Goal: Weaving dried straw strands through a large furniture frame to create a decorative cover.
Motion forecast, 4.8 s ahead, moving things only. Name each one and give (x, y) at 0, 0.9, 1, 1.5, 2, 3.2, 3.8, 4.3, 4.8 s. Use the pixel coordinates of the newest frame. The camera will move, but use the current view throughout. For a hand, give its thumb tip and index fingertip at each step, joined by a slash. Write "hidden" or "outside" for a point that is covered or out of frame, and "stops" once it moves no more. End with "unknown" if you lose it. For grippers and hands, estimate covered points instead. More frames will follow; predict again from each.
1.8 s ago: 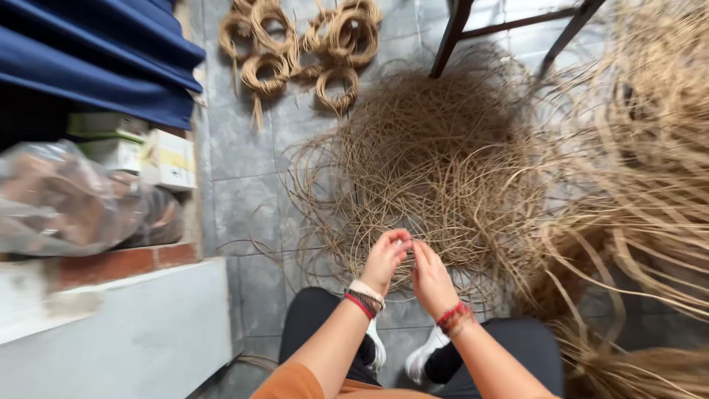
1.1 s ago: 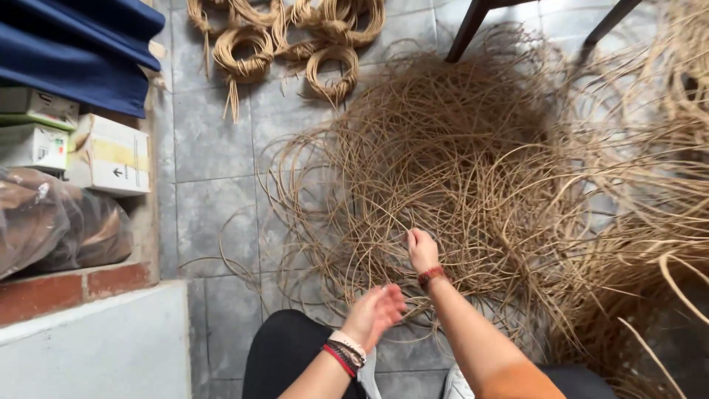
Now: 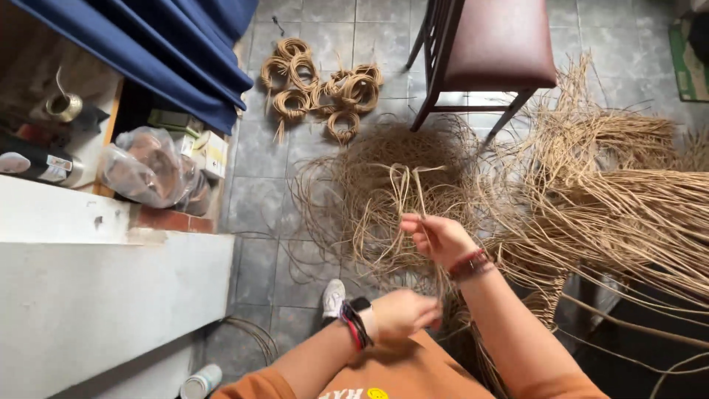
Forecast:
long tan straw strand: (424, 224) (432, 208) (454, 205) (454, 256) (418, 217) (469, 242) (415, 197) (469, 248) (438, 251)
left hand: (434, 313)/(432, 324) (446, 278)/(451, 276) (438, 273)/(447, 268) (432, 276)/(420, 282) (417, 146)/(431, 164) (378, 279)/(374, 281) (429, 159)/(444, 180) (413, 255)/(424, 253) (439, 250)/(422, 266)
right hand: (420, 224)/(405, 224) (431, 236)/(422, 227) (446, 230)/(432, 227) (472, 241)/(447, 234) (448, 283)/(421, 278) (484, 245)/(459, 221) (417, 275)/(397, 276) (455, 243)/(432, 238) (452, 247)/(439, 225)

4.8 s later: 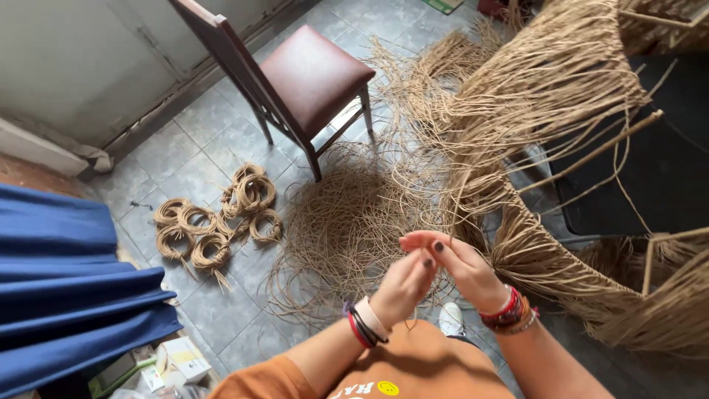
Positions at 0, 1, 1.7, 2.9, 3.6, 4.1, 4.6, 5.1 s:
long tan straw strand: (428, 255) (433, 260) hidden (649, 271) (613, 202) (634, 155) (621, 127) (673, 123)
left hand: (427, 254)/(428, 275) (422, 234)/(436, 251) (488, 313)/(506, 270) (600, 261)/(629, 239) (543, 183)/(536, 185) (577, 131)/(587, 132) (564, 79)/(563, 85) (657, 88)/(649, 95)
right hand: (434, 244)/(409, 238) (439, 283)/(431, 295) (489, 302)/(481, 304) (673, 287)/(665, 298) outside/(704, 253) (690, 190)/(683, 200) (696, 188)/(688, 194) outside

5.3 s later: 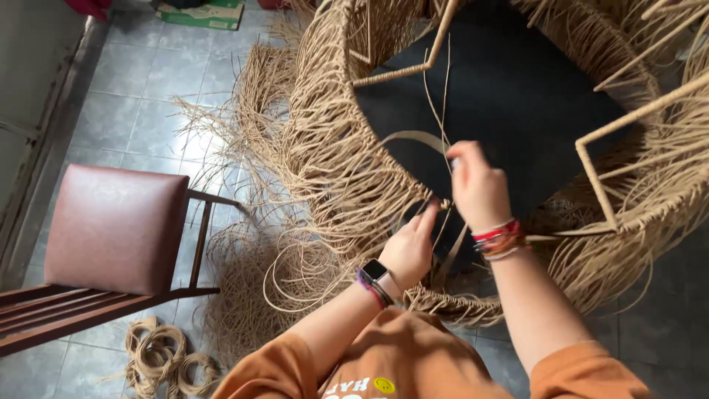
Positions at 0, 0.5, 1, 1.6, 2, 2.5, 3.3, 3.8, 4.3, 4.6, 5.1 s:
long tan straw strand: (441, 150) (447, 220) (442, 235) (430, 245) (426, 252) (421, 253) (418, 236) (424, 246) (419, 242) (420, 245) (417, 237)
left hand: (430, 242)/(437, 208) (419, 230)/(413, 237) (433, 231)/(434, 227) (425, 269)/(423, 262) (430, 277)/(436, 279) (441, 303)/(448, 311) (434, 258)/(427, 254) (426, 287)/(435, 286) (411, 305)/(401, 307) (409, 302)/(401, 306) (412, 266)/(416, 274)
right hand: (458, 167)/(451, 158) (440, 229)/(455, 189) (432, 256)/(433, 253) (438, 244)/(431, 249) (430, 241)/(425, 237) (436, 248)/(424, 231) (430, 241)/(417, 230) (432, 241)/(420, 233) (423, 250)/(417, 229) (426, 241)/(417, 227) (425, 238)/(415, 227)

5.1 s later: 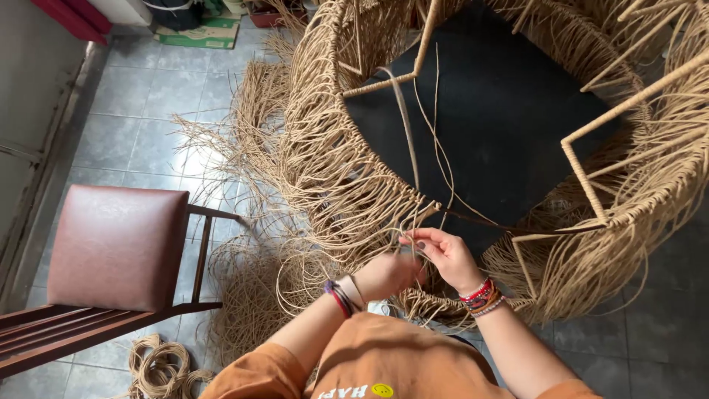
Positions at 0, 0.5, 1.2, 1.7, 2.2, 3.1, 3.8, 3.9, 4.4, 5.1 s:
long tan straw strand: (412, 242) (407, 240) (402, 242) (423, 227) (427, 232) (404, 253) (296, 240) (275, 245) hidden hidden
left hand: (409, 271)/(413, 278) (413, 275)/(412, 284) (403, 264)/(413, 247) (402, 168)/(406, 181) (398, 133)/(404, 142) (387, 269)/(393, 286) (219, 253)/(228, 260) (215, 243)/(219, 244) (371, 378)/(372, 370) (318, 396)/(317, 390)
right hand: (419, 242)/(409, 232) (413, 241)/(404, 228) (409, 247)/(402, 240) (432, 247)/(423, 243) (432, 262)/(426, 262) (390, 321)/(409, 330) (426, 203)/(426, 194) (423, 211)/(426, 190) (393, 374)/(372, 364) (341, 392)/(325, 391)

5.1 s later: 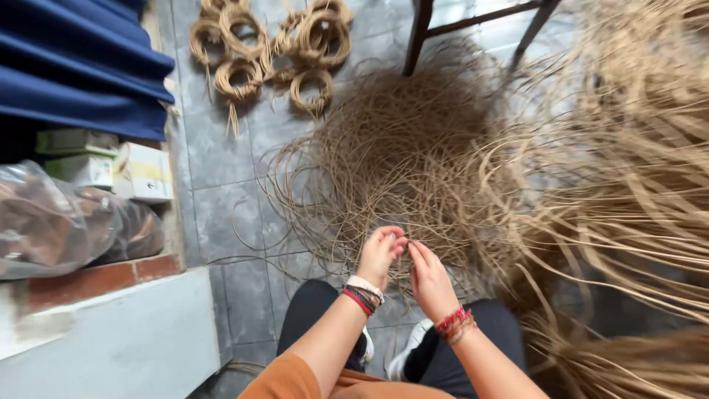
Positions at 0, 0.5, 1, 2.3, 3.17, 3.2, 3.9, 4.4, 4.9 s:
long tan straw strand: hidden hidden (365, 222) outside outside outside outside outside hidden
left hand: (394, 236)/(400, 232) (350, 238)/(355, 234) (368, 234)/(414, 257) outside outside outside unknown
right hand: (415, 269)/(411, 246) (382, 239)/(390, 223) (379, 275)/(395, 292) outside unknown

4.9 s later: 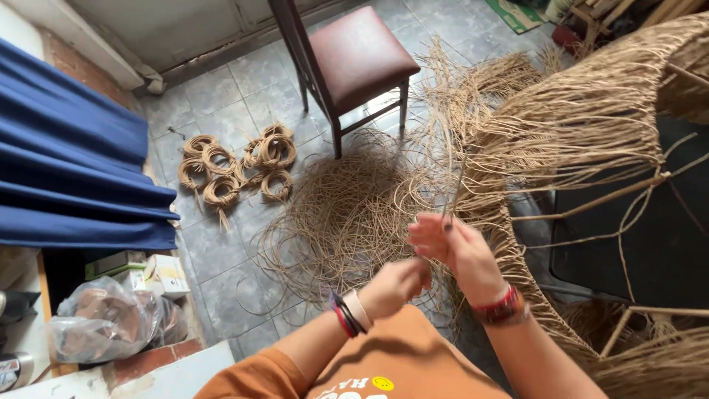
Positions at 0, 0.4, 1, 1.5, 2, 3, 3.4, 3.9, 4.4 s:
long tan straw strand: (445, 222) (425, 242) (427, 239) (425, 227) (472, 257) (574, 321) (591, 250) (605, 202) (615, 187)
left hand: (420, 270)/(424, 285) (390, 185)/(409, 186) (425, 222)/(435, 213) (382, 194)/(392, 192) (477, 324)/(504, 281) (538, 306)/(580, 253) (488, 209)/(498, 192) (563, 191)/(594, 162) (594, 187)/(634, 159)
right hand: (446, 226)/(421, 221) (435, 277)/(420, 290) (433, 265)/(410, 267) (475, 271)/(466, 283) (483, 307)/(476, 314) (603, 350)/(590, 349) (662, 329)/(646, 331) (645, 239)/(632, 241) (630, 206)/(618, 210)

